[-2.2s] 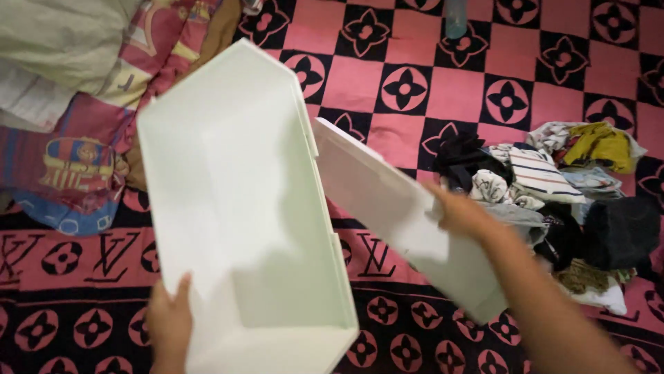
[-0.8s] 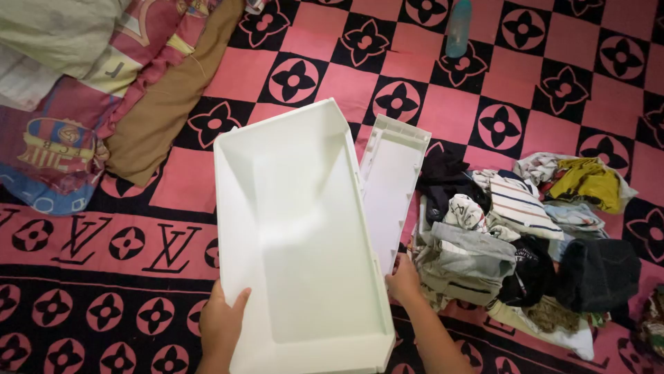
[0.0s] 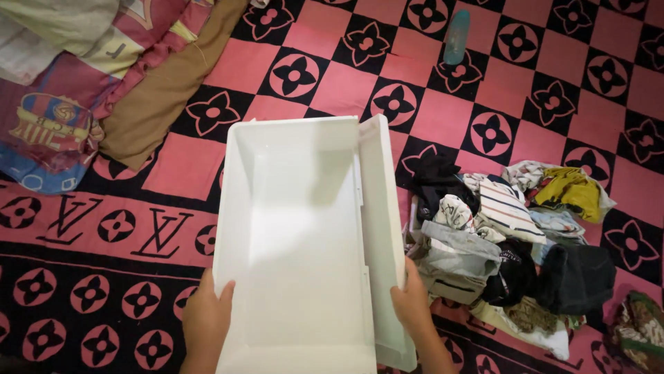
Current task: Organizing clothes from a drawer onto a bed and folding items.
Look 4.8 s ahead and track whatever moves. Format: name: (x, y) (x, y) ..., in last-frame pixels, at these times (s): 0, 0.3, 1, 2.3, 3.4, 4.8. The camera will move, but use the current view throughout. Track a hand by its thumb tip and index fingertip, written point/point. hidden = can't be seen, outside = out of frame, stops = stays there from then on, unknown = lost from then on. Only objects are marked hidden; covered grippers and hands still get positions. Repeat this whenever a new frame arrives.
white plastic drawer: (296, 249) (298, 245) (297, 240) (301, 227) (302, 233) (338, 199)
white drawer front panel: (386, 239) (392, 244) (383, 237) (392, 220) (386, 232) (413, 207)
left hand: (232, 284)/(215, 271) (233, 281)/(220, 271) (232, 279)/(218, 264) (236, 263)/(220, 245) (239, 268)/(222, 252) (395, 103)/(388, 96)
right hand: (398, 289)/(401, 255) (409, 288)/(414, 257) (392, 280)/(401, 245) (409, 263)/(417, 232) (396, 278)/(403, 243) (412, 115)/(421, 123)

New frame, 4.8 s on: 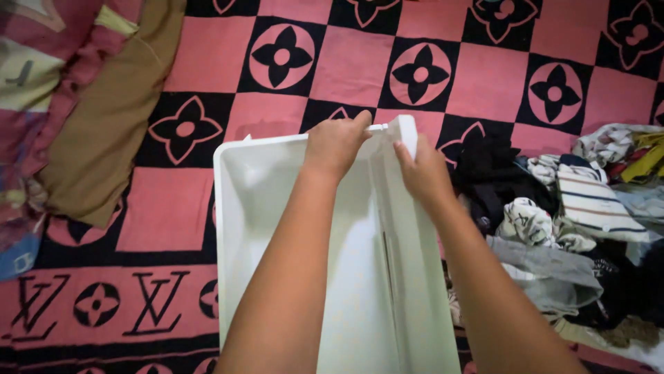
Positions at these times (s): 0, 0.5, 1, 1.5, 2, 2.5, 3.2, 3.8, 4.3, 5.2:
white plastic drawer: (324, 275) (315, 263) (307, 252) (297, 252) (284, 252) (282, 253) (299, 261) (307, 273) (307, 284) (302, 317)
white drawer front panel: (417, 260) (412, 251) (404, 254) (400, 246) (409, 251) (407, 246) (398, 256) (403, 259) (402, 272) (394, 296)
left hand: (371, 135)/(360, 128) (378, 141)/(375, 134) (366, 141)/(369, 137) (366, 141)/(359, 132) (334, 148)/(325, 139) (340, 146)/(334, 141) (352, 151)/(353, 150) (357, 153)/(357, 155) (350, 154)/(351, 149) outside
right hand: (396, 142)/(410, 145) (391, 151)/(404, 151) (388, 158)/(407, 158) (400, 171)/(414, 153) (411, 168)/(413, 152) (402, 165)/(406, 150) (390, 175)/(395, 163) (388, 183)/(395, 162) (385, 186)/(396, 169) (396, 331)/(396, 314)

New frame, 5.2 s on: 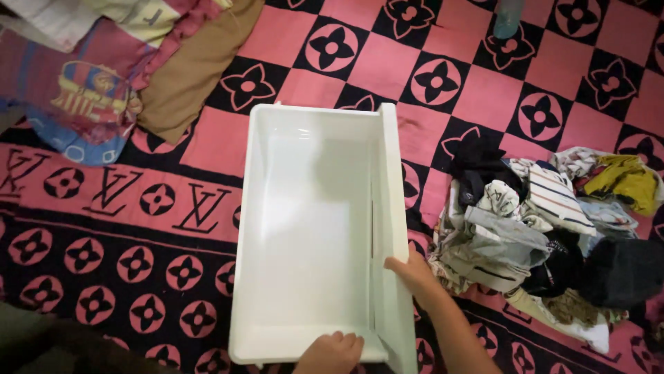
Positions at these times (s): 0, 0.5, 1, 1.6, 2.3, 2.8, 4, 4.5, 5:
white plastic drawer: (314, 234) (307, 269) (279, 295) (274, 276) (277, 261) (279, 255) outside (353, 297) (345, 250)
white drawer front panel: (393, 237) (391, 267) (383, 278) (356, 265) (359, 257) (360, 249) outside (457, 347) (418, 264)
left hand: (357, 361)/(353, 346) outside outside (355, 373)/(347, 369) (357, 372)/(348, 359) (355, 359)/(352, 355) outside outside (357, 319)/(342, 283)
right hand: (388, 261)/(390, 254) (384, 346)/(394, 323) (407, 364)/(413, 340) (378, 350)/(385, 337) (373, 358)/(386, 352) (368, 358)/(387, 354) outside/(356, 373) outside/(407, 329) (418, 368)/(422, 327)

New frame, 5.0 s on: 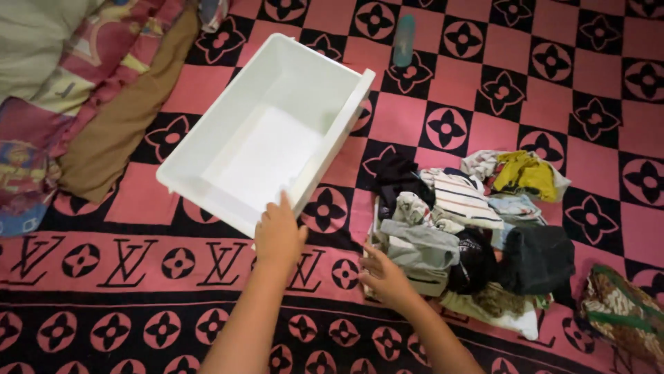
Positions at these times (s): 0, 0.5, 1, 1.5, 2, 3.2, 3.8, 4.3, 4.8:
white plastic drawer: (265, 137) (260, 191) (215, 215) outside stops
white drawer front panel: (327, 151) (310, 231) (275, 261) outside outside hidden hidden hidden hidden
left hand: (298, 227)/(284, 199) (241, 296)/(244, 269) (207, 304)/(207, 271) outside unknown
right hand: (360, 275)/(364, 245) (360, 292)/(367, 268) (340, 304)/(371, 259) outside unknown

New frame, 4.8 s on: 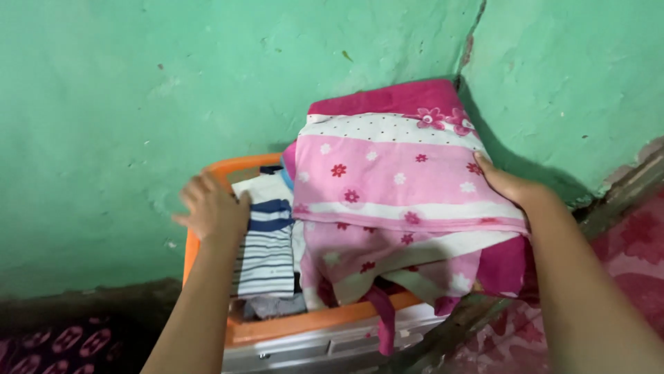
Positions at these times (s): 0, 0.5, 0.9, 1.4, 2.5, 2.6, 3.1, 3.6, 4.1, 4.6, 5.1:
orange laundry basket with clothes and pink blanket: (353, 229) (344, 225) (311, 241) (206, 267) (68, 345) (64, 340) (74, 345) outside stops
left hand: (250, 196)/(223, 174) (194, 232)/(183, 241) (124, 264)/(107, 282) outside outside outside outside (15, 373)/(3, 359) outside outside outside
right hand: (479, 156)/(492, 161) (471, 172)/(458, 179) (422, 185)/(430, 225) (298, 180)/(303, 191) (192, 263)/(176, 273) (193, 269)/(181, 272) (156, 298)/(147, 299) outside outside outside outside

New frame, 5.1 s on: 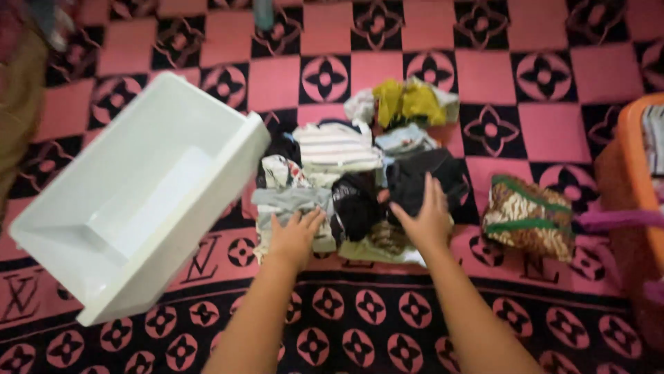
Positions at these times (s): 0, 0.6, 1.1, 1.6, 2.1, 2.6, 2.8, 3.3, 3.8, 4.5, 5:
folded dark charcoal shorts: (425, 183) (471, 185) (502, 199) (499, 198) (438, 217) (379, 237) (345, 262) (325, 241) (326, 280) (500, 201) (500, 201)
brown batik garment with green trim: (528, 217) (528, 217) (481, 165) (502, 162) (406, 195) (431, 208) (371, 223) (255, 233) (332, 227) (535, 176) (535, 176)
folded navy printed shirt: hidden hidden hidden hidden (465, 207) (440, 198) (423, 212) (378, 173) (355, 173) stops
folded gray garment: (290, 208) (290, 208) (290, 208) (290, 208) (290, 208) (290, 208) (290, 208) (290, 208) (290, 208) (290, 208) (300, 269)
left hand: (307, 243)/(323, 211) (313, 193)/(312, 178) (461, 215)/(445, 185) (454, 227)/(450, 197) (438, 217)/(429, 184) (379, 231)/(363, 200) (354, 243)/(336, 213) (348, 222)/(322, 200) (367, 209)/(335, 196) (342, 219)/(329, 189) (324, 272)/(298, 257)
right hand: (393, 209)/(432, 177) (487, 198)/(478, 188) (500, 255)/(492, 250) (499, 233)/(495, 225) (456, 279)/(478, 261) (431, 254)/(432, 220) (440, 236)/(416, 228) (429, 183)/(427, 172) (306, 294)/(337, 223) (465, 261)/(461, 261) (401, 235)/(408, 222)

